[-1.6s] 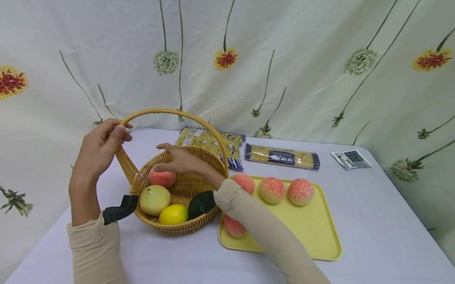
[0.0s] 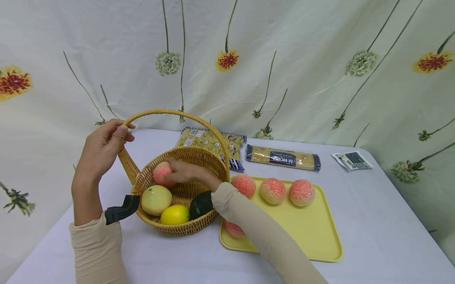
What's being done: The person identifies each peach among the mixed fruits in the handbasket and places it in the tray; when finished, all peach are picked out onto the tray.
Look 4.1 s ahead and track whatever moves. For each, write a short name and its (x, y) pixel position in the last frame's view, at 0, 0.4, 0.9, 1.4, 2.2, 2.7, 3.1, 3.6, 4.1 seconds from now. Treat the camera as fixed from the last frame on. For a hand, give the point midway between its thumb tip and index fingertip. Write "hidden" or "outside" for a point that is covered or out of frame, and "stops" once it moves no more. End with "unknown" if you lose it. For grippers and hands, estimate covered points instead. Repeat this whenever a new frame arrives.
pink-red peach: (164, 174) (166, 169) (168, 161) (167, 161) (171, 157) (168, 168) (181, 176) (206, 179) (224, 185)
right hand: (155, 169) (154, 161) (158, 154) (153, 151) (158, 152) (156, 164) (168, 172) (194, 176) (214, 181)

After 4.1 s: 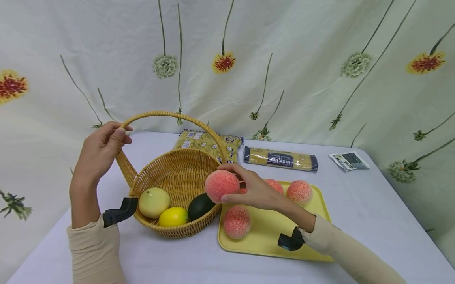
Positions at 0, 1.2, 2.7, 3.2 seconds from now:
pink-red peach: (222, 186) (258, 200) (271, 222) (270, 224)
right hand: (211, 183) (246, 197) (258, 218) (258, 218)

